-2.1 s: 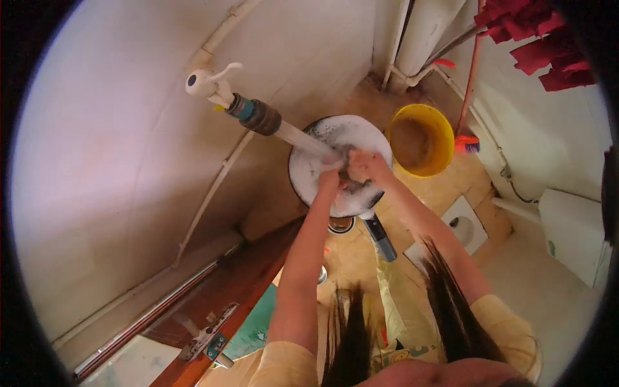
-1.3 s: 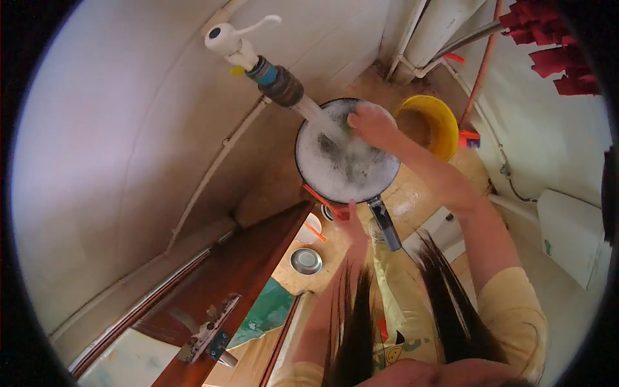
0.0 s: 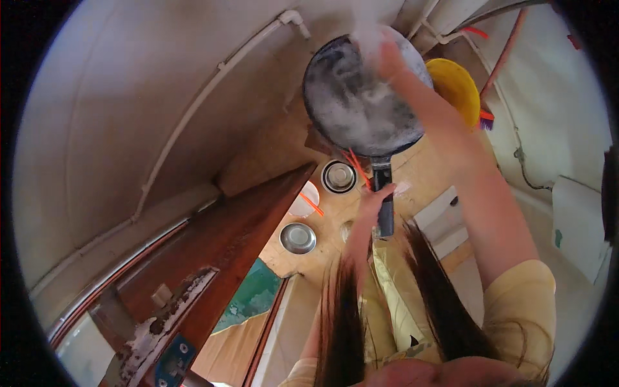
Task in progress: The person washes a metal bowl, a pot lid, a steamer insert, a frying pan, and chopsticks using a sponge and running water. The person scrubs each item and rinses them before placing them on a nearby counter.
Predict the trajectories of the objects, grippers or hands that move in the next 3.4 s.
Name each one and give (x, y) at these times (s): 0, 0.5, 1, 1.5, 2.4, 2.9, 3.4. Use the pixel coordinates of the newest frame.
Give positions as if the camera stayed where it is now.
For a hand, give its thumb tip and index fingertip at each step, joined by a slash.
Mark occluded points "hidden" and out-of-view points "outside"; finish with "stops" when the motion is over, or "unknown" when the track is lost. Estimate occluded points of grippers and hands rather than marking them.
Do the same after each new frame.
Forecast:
black frying pan: (366, 93) (383, 85) (376, 85) (438, 115) (415, 109) (369, 98) (367, 102)
pair of red chopsticks: (360, 169) (355, 171) (357, 173) (432, 168) (384, 191) (355, 174) (358, 174)
left hand: (393, 187)/(389, 188) (386, 188)/(384, 187) (384, 181)/(380, 182) (441, 214)/(431, 200) (408, 216)/(399, 203) (384, 192)/(375, 188) (382, 192)/(372, 188)
right hand: (367, 49)/(361, 41) (431, 78)/(430, 72) (410, 104)/(416, 111) (430, 153)/(424, 155) (440, 143)/(438, 148) (420, 86)/(416, 81) (328, 123)/(321, 120)

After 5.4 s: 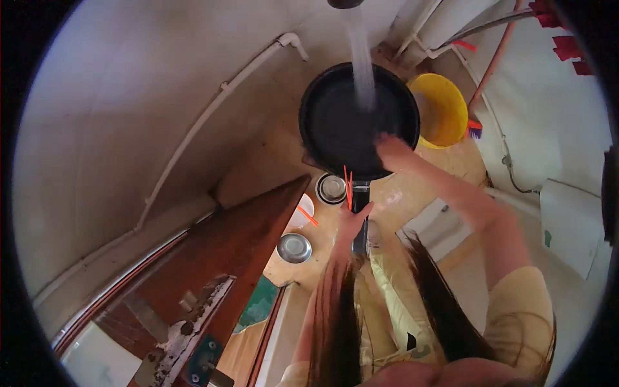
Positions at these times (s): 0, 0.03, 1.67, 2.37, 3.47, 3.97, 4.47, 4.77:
black frying pan: (359, 122) (357, 122) (434, 152) (398, 130) (364, 127) stops
pair of red chopsticks: (349, 192) (347, 192) (438, 204) (382, 205) (333, 154) (378, 88) (343, 88) (351, 137)
pinkish dishcloth sponge: hidden hidden hidden hidden hidden hidden (369, 118) (363, 105)
left hand: (371, 204)/(363, 201) (370, 204)/(361, 201) (440, 238)/(428, 224) (396, 229)/(380, 214) (340, 173)/(338, 173) (378, 103)/(373, 101) (353, 29)/(347, 31) (355, 41)/(356, 45)
right hand: (378, 148)/(374, 136) (370, 162)/(365, 150) (466, 166)/(468, 158) (439, 133)/(444, 130) (376, 109)/(369, 113) (378, 44)/(377, 41) (359, 99)/(361, 96) (356, 90)/(363, 83)

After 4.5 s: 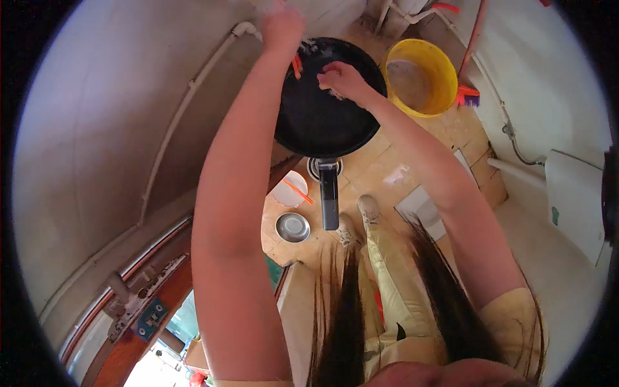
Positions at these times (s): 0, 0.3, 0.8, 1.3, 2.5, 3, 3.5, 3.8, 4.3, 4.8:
pair of red chopsticks: (296, 64) (303, 111) (319, 218) (283, 277) (308, 243) (297, 278) (299, 280) (308, 230) (292, 164) (278, 27)
pinkish dishcloth sponge: (334, 89) (328, 76) (324, 80) stops
wide shallow steel bowl: (292, 227) (292, 227) (292, 227) (292, 227) (291, 230) (275, 270) (295, 277) (315, 199) (298, 108) (329, 27)
nested small steel pots: (324, 167) (324, 167) (324, 167) (324, 167) (344, 144) (321, 230) (349, 139) (314, 37) (280, 41) (421, 53)
left hand: (294, 4)/(292, 8) (292, 15)/(298, 19) (341, 218)/(352, 204) (287, 279)/(284, 277) (302, 236)/(303, 238) (290, 271)/(286, 271) (299, 268)/(294, 264) (303, 211)/(295, 205) (291, 139)/(277, 132) (286, 23)/(282, 15)
right hand: (318, 72)/(324, 68) (317, 63)/(326, 55) (364, 102)/(363, 94) (379, 201)/(381, 203) (362, 145)/(361, 145) (341, 231)/(340, 228) (388, 145)/(384, 146) (344, 37)/(351, 32) (309, 23)/(306, 16) (439, 74)/(441, 68)

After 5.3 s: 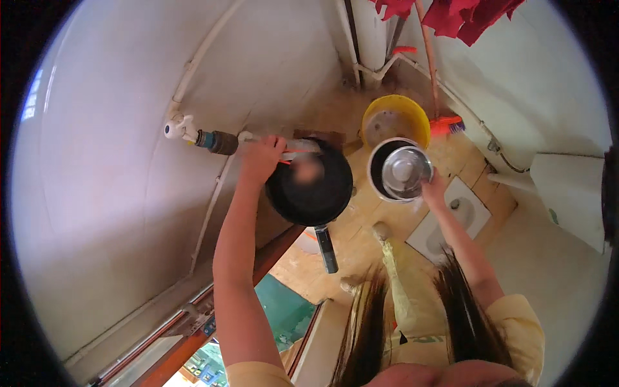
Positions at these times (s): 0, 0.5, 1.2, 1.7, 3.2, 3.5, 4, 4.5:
pair of red chopsticks: (278, 156) (245, 174) (243, 173) (249, 172) (268, 196) (278, 195) (274, 195) (259, 132)
wide shallow steel bowl: (288, 148) (273, 163) (270, 170) (279, 168) (283, 159) (294, 156) (297, 153) (290, 135)
nested small steel pots: (400, 170) (314, 200) (306, 196) stops
left hand: (276, 148)/(279, 141) (262, 171)/(270, 157) (261, 172)/(265, 162) (261, 164)/(260, 163) (256, 169)/(256, 168) (266, 163)/(266, 163) (264, 157)/(262, 158) (263, 137)/(258, 126)
right hand: (423, 178)/(425, 167) (328, 196)/(334, 185) (305, 157)/(305, 154) (272, 144)/(270, 139) (292, 179)/(291, 174) (283, 141)/(278, 133) (271, 146)/(268, 134) (324, 182)/(325, 175)

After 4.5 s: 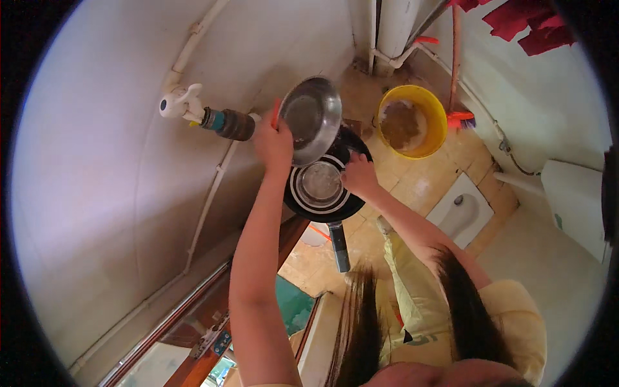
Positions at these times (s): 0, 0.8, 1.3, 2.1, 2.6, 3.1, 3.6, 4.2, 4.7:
pair of red chopsticks: (276, 116) (251, 206) (225, 232) (212, 268) (221, 270) (226, 269) (232, 269) (279, 263) (302, 270)
wide shallow steel bowl: (309, 121) (266, 163) (240, 190) (227, 220) (239, 224) (236, 231) (233, 225) (280, 217) (318, 232)
nested small steel pots: (320, 184) (319, 167) (308, 159) (307, 136) (292, 121) (284, 154) (294, 146) (312, 217) (322, 228)
left hand: (281, 122)/(274, 109) (255, 190)/(242, 171) (223, 220)/(215, 213) (213, 252)/(209, 249) (221, 255)/(218, 252) (221, 261)/(213, 256) (223, 254)/(209, 247) (259, 243)/(256, 236) (288, 250)/(286, 242)
right hand: (342, 175)/(343, 167) (335, 154)/(338, 144) (307, 146)/(302, 142) (327, 146)/(322, 149) (311, 116)/(311, 110) (290, 142)/(284, 141) (320, 136)/(312, 133) (336, 191)/(326, 179) (341, 211)/(339, 188)

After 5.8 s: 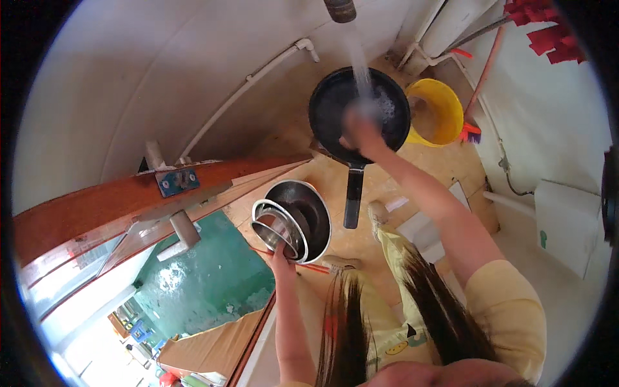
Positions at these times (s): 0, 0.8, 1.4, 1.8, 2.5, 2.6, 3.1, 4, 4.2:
pair of red chopsticks: (293, 262) (296, 284) (287, 298) (277, 312) (279, 342) (277, 340) (255, 326) (178, 311) (176, 326)
pinkish dishcloth sponge: (356, 126) (369, 104) (358, 109) (368, 64) (367, 40) (365, 42) (389, 51) hidden hidden
wide shallow steel bowl: (297, 221) (292, 247) (278, 261) (262, 277) (244, 310) (242, 308) (214, 314) (153, 309) (157, 333)
nested small steel pots: (279, 230) (278, 257) (266, 271) (249, 287) (239, 324) (237, 323) (214, 327) (160, 323) (163, 343)
left hand: (283, 242)/(274, 235) (287, 268)/(283, 269) (275, 283)/(272, 281) (260, 299)/(260, 298) (255, 334)/(255, 333) (253, 335)/(253, 335) (229, 323)/(230, 321) (168, 318)/(165, 315) (167, 332)/(164, 329)
right hand: (356, 139)/(354, 127) (373, 115)/(362, 99) (368, 94)/(359, 96) (373, 47)/(365, 47) (357, 13)/(357, 27) (353, 17)/(358, 34) (388, 32)/(392, 31) (292, 172)/(296, 168) (241, 199)/(245, 195)

